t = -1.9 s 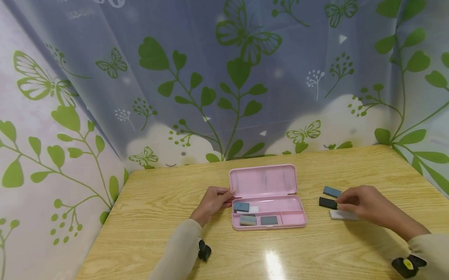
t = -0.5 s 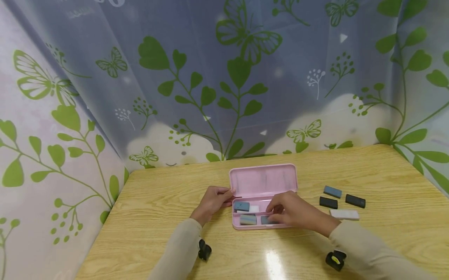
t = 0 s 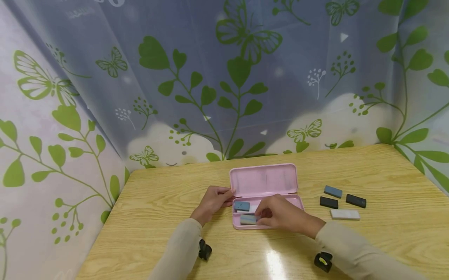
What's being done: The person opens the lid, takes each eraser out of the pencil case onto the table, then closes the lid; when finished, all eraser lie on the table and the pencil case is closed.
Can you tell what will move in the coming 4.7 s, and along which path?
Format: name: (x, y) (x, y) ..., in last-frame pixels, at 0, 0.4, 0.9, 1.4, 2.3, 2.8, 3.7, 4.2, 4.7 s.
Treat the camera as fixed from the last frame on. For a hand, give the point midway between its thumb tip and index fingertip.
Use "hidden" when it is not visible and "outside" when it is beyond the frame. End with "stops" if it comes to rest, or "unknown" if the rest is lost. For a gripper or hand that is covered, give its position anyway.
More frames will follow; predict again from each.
pale grey-green eraser: (248, 220) (248, 220) (248, 220) (259, 213) (299, 200) (321, 191) (340, 184) stops
right hand: (255, 216) (252, 217) (252, 216) (263, 211) (301, 199) (322, 192) (339, 185) stops

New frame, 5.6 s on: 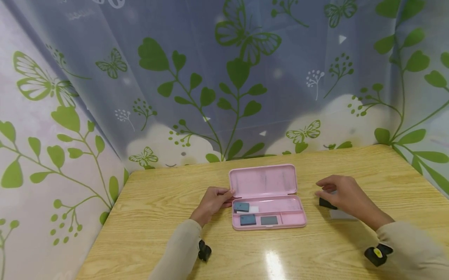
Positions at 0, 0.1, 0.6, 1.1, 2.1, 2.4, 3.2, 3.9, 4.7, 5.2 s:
blue eraser with mark: (241, 207) (241, 207) (241, 207) (241, 207) (241, 206) (241, 206) (256, 200) (287, 196) (325, 185) (348, 184)
right hand: (311, 187) (305, 189) (280, 195) (256, 202) (244, 204) (244, 204) (259, 199) (288, 194) (326, 186) (346, 185)

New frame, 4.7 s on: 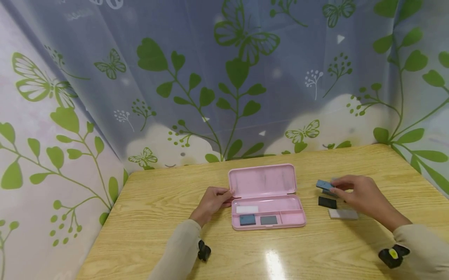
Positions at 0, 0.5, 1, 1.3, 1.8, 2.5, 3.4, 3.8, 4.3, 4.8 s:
blue eraser with mark: (324, 185) (347, 183) (358, 185) (360, 186) (361, 187) hidden (362, 189) stops
right hand: (325, 186) (345, 185) (356, 186) (359, 188) (361, 189) (342, 184) (291, 191) (272, 197) (257, 202) (255, 205)

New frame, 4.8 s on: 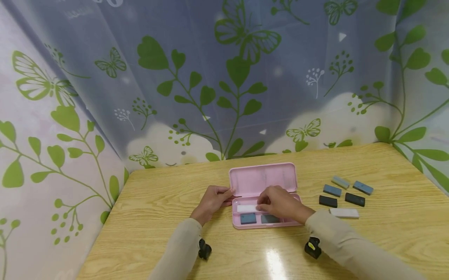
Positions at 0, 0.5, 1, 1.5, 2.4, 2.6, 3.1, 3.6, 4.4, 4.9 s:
long white eraser: (248, 208) (248, 208) (246, 208) (246, 208) (274, 199) (285, 194) (311, 187) (319, 180) (313, 179) (313, 179)
right hand: (255, 204) (256, 204) (255, 204) (255, 203) (282, 193) (293, 190) (317, 184) (323, 177) (318, 175) (318, 176)

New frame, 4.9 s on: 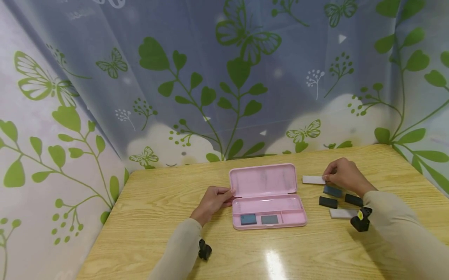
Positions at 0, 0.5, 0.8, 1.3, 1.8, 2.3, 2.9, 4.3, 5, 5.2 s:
grey eraser: (269, 219) (269, 219) (269, 219) (269, 219) (269, 219) (269, 219) (269, 220) (282, 210) (322, 218) (328, 223)
right hand: (318, 177) (318, 175) (315, 175) (302, 183) (285, 199) (271, 213) (270, 216) (284, 204) (320, 211) (327, 215)

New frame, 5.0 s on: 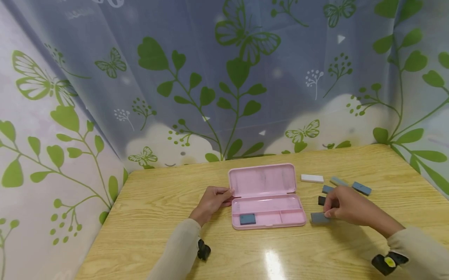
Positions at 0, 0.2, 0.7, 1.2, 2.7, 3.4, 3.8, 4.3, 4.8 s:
grey eraser: (321, 218) (327, 222) (331, 226) stops
right hand: (319, 211) (326, 215) (330, 218) (325, 215) (253, 215) stops

